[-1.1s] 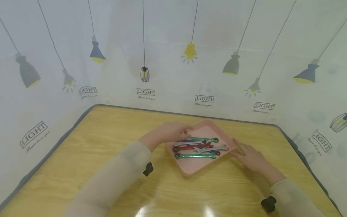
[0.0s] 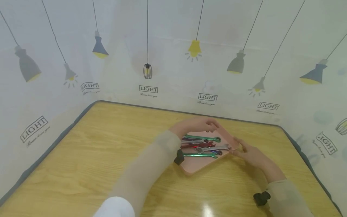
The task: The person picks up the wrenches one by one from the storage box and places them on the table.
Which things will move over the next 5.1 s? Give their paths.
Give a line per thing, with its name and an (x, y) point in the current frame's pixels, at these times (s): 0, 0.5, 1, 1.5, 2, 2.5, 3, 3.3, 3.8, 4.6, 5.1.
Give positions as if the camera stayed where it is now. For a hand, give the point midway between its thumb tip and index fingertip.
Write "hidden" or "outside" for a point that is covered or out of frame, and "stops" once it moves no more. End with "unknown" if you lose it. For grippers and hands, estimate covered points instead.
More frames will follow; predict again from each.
silver open-ended wrench: (213, 148) (213, 148) (213, 148) (215, 149) (215, 150) (215, 148) (213, 147) (212, 146) (215, 141) (201, 125) (181, 118)
left hand: (216, 127) (220, 136) (216, 146) (215, 148) (214, 148) (215, 147) (215, 146) (215, 143) (216, 138) (205, 122) (183, 114)

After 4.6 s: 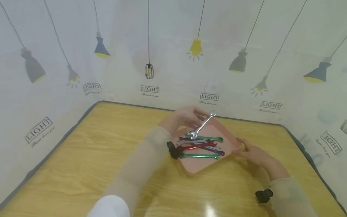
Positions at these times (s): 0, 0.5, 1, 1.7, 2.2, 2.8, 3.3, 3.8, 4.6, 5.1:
silver open-ended wrench: (202, 125) (182, 119) (168, 119) (160, 130) stops
left hand: (206, 122) (185, 114) (170, 117) (163, 125) (162, 126) (165, 122) (183, 122) (196, 131) (201, 145) (199, 146)

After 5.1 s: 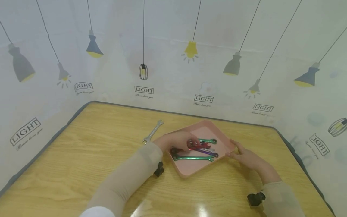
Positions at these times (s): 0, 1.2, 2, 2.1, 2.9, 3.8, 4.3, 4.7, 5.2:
red wrench: (191, 148) (192, 149) (190, 146) (190, 146) (188, 135) (168, 125) (154, 125) (147, 128) (144, 130)
left hand: (193, 147) (193, 148) (192, 144) (192, 144) (190, 132) (171, 122) (157, 122) (150, 125) (148, 126)

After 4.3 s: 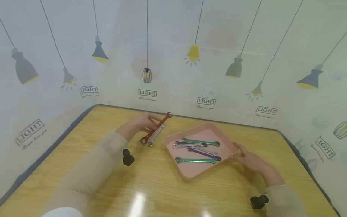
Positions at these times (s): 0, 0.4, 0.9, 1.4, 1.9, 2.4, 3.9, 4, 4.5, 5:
red wrench: (157, 127) (151, 130) (148, 132) (148, 128) (148, 129) (148, 132) stops
left hand: (160, 124) (153, 127) (151, 128) (151, 129) (150, 129) (152, 127) (191, 133) (194, 136) (199, 149) (199, 157)

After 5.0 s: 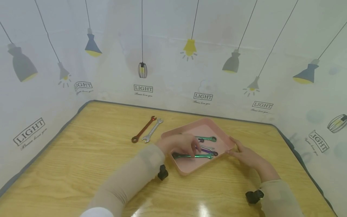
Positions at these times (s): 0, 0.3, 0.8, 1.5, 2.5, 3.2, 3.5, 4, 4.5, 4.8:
green wrench: (192, 156) (193, 156) (193, 157) (193, 156) (186, 138) (162, 131) (155, 130) (142, 126) (137, 123) (137, 125)
left hand: (196, 153) (195, 154) (195, 154) (197, 154) (189, 137) (167, 128) (160, 126) (147, 123) (142, 121) (141, 123)

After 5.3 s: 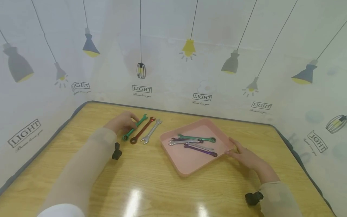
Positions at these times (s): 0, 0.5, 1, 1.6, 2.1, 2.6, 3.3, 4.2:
left hand: (140, 125) (140, 125) (147, 121) (165, 122) (179, 127) (190, 134) (189, 137) (186, 144)

